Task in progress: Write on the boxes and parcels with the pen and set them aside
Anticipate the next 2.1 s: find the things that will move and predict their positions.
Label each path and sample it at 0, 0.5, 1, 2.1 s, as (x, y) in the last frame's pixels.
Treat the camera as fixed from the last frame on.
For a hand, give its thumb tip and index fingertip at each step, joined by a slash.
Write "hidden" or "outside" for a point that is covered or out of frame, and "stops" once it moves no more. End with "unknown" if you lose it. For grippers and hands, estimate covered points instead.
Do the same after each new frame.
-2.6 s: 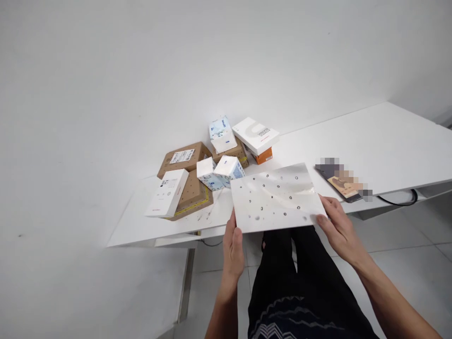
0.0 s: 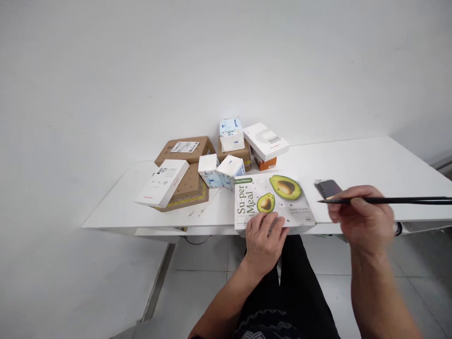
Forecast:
black pen: (387, 201) (306, 197) (305, 196) (307, 192)
right hand: (345, 196)/(346, 197) (283, 199)/(283, 204) (285, 198)/(285, 202) (307, 198)/(311, 199)

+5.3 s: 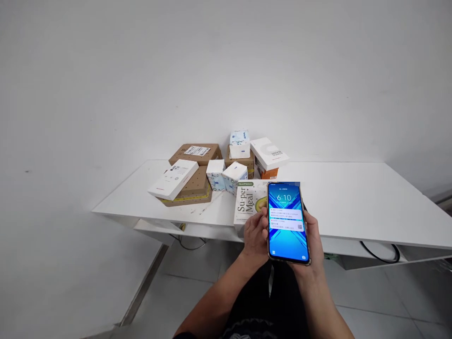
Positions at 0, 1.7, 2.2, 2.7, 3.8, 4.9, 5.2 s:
white Super Meal avocado box: (253, 202) (332, 202) (336, 157) (325, 162) stops
smartphone with patterned case: (287, 222) hidden (339, 214) stops
flat white power bank box: (269, 153) (269, 153) (269, 153) (269, 153) (275, 200) (276, 203) (272, 207)
left hand: (271, 227)/(273, 218) (278, 232)/(281, 212) (320, 168)/(304, 158) (278, 170)/(272, 173) (255, 190)/(252, 189) (253, 197)/(252, 188) (250, 201)/(248, 195)
right hand: (299, 211)/(275, 203) (371, 226)/(372, 215) (363, 163)/(358, 166) (349, 178)/(346, 177) (307, 205)/(297, 201) (300, 208)/(304, 203) (297, 209)/(298, 203)

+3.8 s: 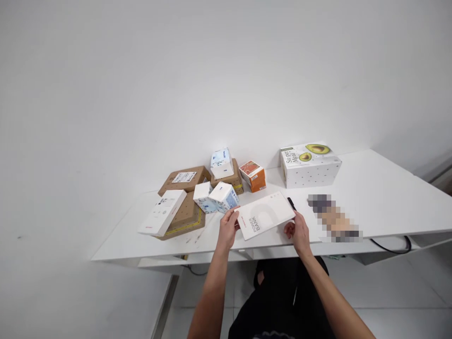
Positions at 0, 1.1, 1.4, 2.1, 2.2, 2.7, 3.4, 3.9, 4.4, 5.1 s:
black pen: (292, 205) (292, 205) (292, 205) (305, 204) (311, 208) (287, 207) (277, 207) (274, 208) (284, 206) (298, 208)
flat white power bank box: (265, 215) (264, 218) (262, 222) (266, 224) (268, 224) (263, 221) stops
left hand: (240, 211)/(239, 208) (241, 217)/(240, 207) (240, 222)/(239, 214) (249, 232)/(245, 224) (251, 233)/(247, 225) (249, 216)/(249, 212) (250, 215)/(253, 213) stops
right hand: (296, 215)/(288, 211) (289, 220)/(294, 212) (287, 221)/(289, 212) (304, 208)/(306, 210) (308, 209)/(310, 211) (284, 204)/(283, 204) (270, 208)/(272, 213) (270, 210)/(270, 214) (278, 205)/(277, 210) (304, 213)/(309, 212)

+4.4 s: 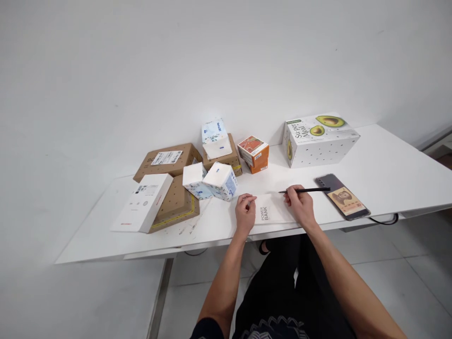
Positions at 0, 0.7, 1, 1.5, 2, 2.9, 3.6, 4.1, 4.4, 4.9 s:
black pen: (305, 190) (313, 191) stops
smartphone with patterned case: (342, 197) (342, 197) (340, 193) (355, 197) (285, 219) (289, 217) (336, 193) (340, 198) stops
flat white power bank box: (274, 209) (274, 209) (274, 209) (274, 209) (274, 209) (274, 209) (274, 209) (278, 207) (323, 133) (324, 124)
left hand: (252, 201)/(257, 199) (252, 202)/(257, 200) (252, 201)/(256, 201) (252, 202)/(256, 202) (251, 204)/(254, 197) (252, 204)/(254, 195) (251, 202)/(251, 194) (250, 200)/(250, 193) stops
right hand: (289, 188)/(287, 193) (314, 195)/(317, 193) (328, 195)/(342, 186) (352, 191)/(353, 184) (292, 209)/(272, 210) (298, 206)/(275, 207) (333, 196)/(340, 183) (296, 221)/(281, 193) (330, 162)/(338, 134) (279, 143)/(284, 128)

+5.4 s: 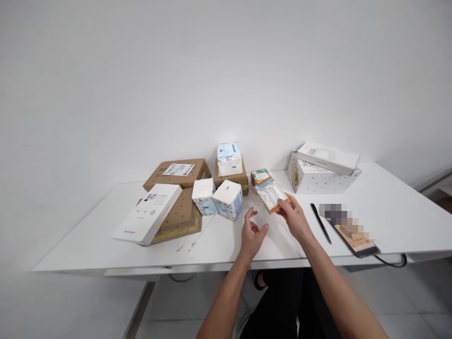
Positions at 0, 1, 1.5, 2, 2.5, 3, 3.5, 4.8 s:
black pen: (321, 223) (321, 223) (321, 223) (321, 223) (321, 223) (322, 218) (332, 218) (295, 211)
small orange box with colorful print: (272, 196) (271, 226) (275, 224) (274, 225) (273, 225) (274, 228) stops
left hand: (266, 224)/(253, 209) (281, 244)/(255, 211) (282, 245)/(253, 208) (280, 243)/(255, 210) (281, 245)/(255, 211) (285, 248)/(258, 208) (289, 249)/(263, 210) (286, 252)/(272, 221)
right hand: (278, 198)/(278, 192) (272, 244)/(280, 223) (290, 231)/(285, 223) (285, 235)/(287, 222) (280, 238)/(289, 220) (319, 226)/(324, 228) (315, 214)/(319, 218) (279, 210)/(280, 214)

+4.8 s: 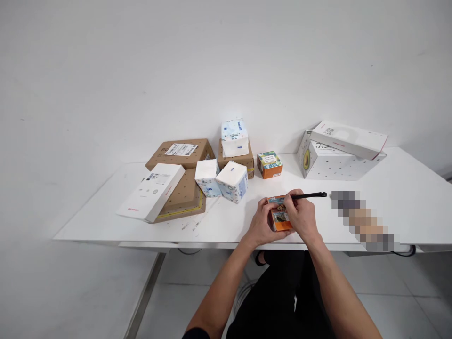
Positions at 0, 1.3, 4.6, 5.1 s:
black pen: (305, 196) (308, 207) stops
smartphone with patterned case: (361, 221) (356, 212) (296, 247) (300, 245)
right hand: (287, 194)/(287, 199) (343, 212)/(358, 207) (305, 230)/(275, 220) (311, 229)/(281, 220)

